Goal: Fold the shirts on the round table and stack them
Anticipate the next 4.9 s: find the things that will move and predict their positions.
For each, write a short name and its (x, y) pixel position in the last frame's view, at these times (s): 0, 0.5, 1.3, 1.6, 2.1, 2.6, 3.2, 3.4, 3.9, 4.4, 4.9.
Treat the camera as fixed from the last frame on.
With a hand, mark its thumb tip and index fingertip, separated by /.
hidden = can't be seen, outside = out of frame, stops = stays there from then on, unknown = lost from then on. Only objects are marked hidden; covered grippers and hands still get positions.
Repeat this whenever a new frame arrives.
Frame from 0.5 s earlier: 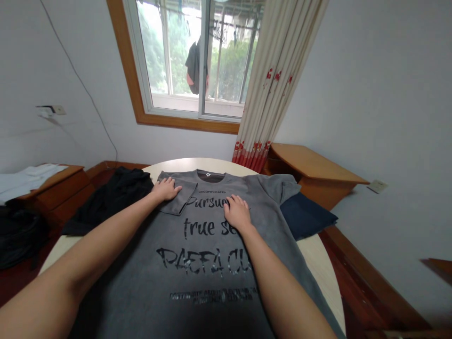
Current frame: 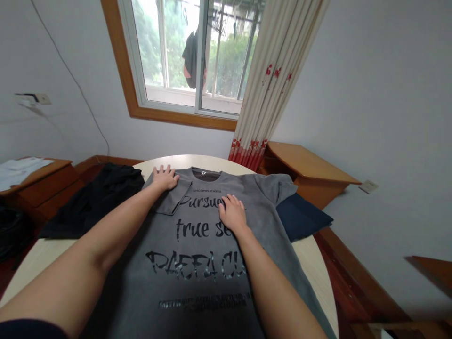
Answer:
left hand: (181, 177)/(175, 171) (193, 178)/(190, 172) (164, 192)/(156, 183) (169, 193)/(161, 184) (181, 192)/(174, 183) (176, 190)/(172, 184) (175, 190)/(174, 186) (176, 190)/(174, 186) (176, 190)/(175, 187) (243, 182)/(240, 175) (241, 166)/(239, 169)
right hand: (221, 205)/(222, 198) (221, 205)/(222, 198) (221, 205)/(222, 198) (221, 205)/(222, 198) (221, 205)/(222, 198) (235, 195)/(238, 188) (276, 183)/(284, 182) (268, 172)/(265, 171) (248, 185)/(250, 197) (255, 216)/(247, 202) (255, 204)/(253, 200)

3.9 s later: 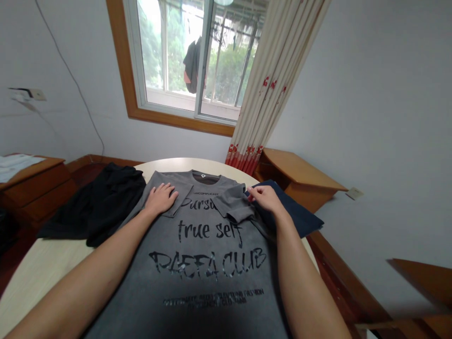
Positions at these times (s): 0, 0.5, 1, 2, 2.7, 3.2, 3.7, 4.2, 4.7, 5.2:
left hand: (177, 192)/(175, 188) (242, 185)/(239, 178) (240, 170)/(237, 173) (241, 183)/(238, 177) (235, 188)/(236, 190) (228, 195)/(227, 188) (211, 218)/(212, 211) (178, 198)/(178, 191) stops
right hand: (247, 189)/(249, 200) (253, 219)/(245, 205) (253, 207)/(251, 203) (269, 206)/(263, 199) (266, 206)/(262, 201) (256, 211)/(260, 199) (265, 202)/(267, 194) (248, 181)/(251, 181) (249, 177)/(249, 172) (239, 180)/(241, 179)

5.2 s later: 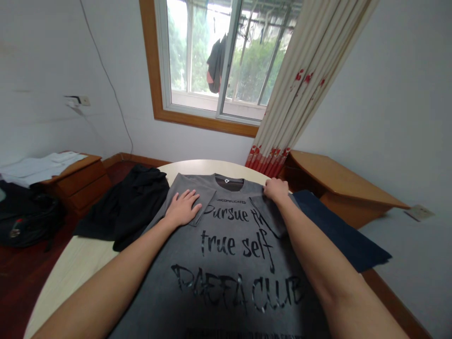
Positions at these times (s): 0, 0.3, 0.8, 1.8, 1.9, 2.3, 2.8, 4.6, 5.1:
gray printed T-shirt: (230, 281) (232, 280) (229, 280) (225, 300) (223, 299) (225, 310) outside (254, 306) (244, 277)
left hand: (200, 204)/(200, 196) (200, 204)/(199, 195) (200, 204)/(200, 196) (178, 262)/(182, 243) (164, 272)/(168, 251) (121, 302)/(120, 275) outside unknown
right hand: (266, 188)/(268, 186) (255, 193)/(259, 191) (240, 188)/(245, 184) (223, 251)/(228, 233) (229, 254)/(233, 236) (232, 256)/(234, 240) (232, 256)/(235, 240) (220, 216)/(224, 207) (221, 192)/(226, 187)

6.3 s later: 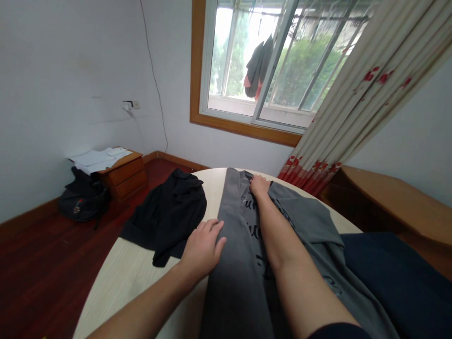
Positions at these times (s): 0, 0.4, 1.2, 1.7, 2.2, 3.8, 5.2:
gray printed T-shirt: (275, 268) (278, 267) (300, 318) outside outside (297, 299) (277, 279)
left hand: (225, 237)/(226, 224) (226, 242)/(227, 229) (226, 323)/(229, 297) outside outside unknown
right hand: (252, 180)/(254, 180) (249, 179)/(252, 179) (260, 332)/(247, 278) outside outside outside outside

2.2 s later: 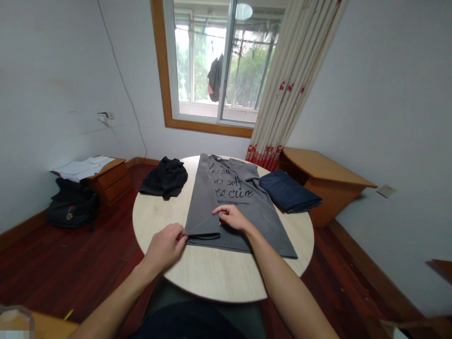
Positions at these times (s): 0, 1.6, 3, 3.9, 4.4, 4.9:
gray printed T-shirt: (232, 202) (231, 195) (230, 200) (232, 202) (229, 202) (223, 210)
right hand: (217, 216)/(212, 214) (215, 225)/(208, 225) (218, 230)/(211, 231) (254, 200)/(255, 202) (268, 217)/(270, 212) (260, 204)/(266, 208)

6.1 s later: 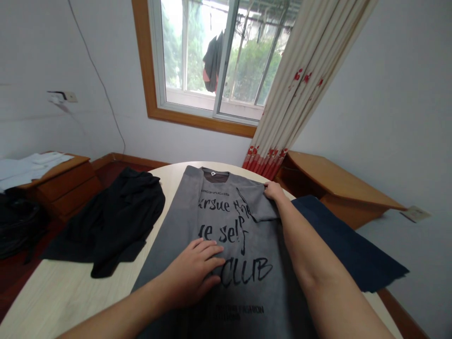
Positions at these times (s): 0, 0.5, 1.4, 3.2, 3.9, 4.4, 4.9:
gray printed T-shirt: (226, 266) (222, 272) (219, 317) (214, 262) (211, 263) (210, 266) (208, 262)
left hand: (218, 281)/(226, 265) (219, 278)/(226, 264) outside unknown
right hand: (265, 191)/(263, 186) (283, 233)/(284, 232) outside/(282, 309) (262, 193)/(258, 188) (230, 191)/(233, 184) (237, 190)/(240, 186) (244, 204)/(243, 196)

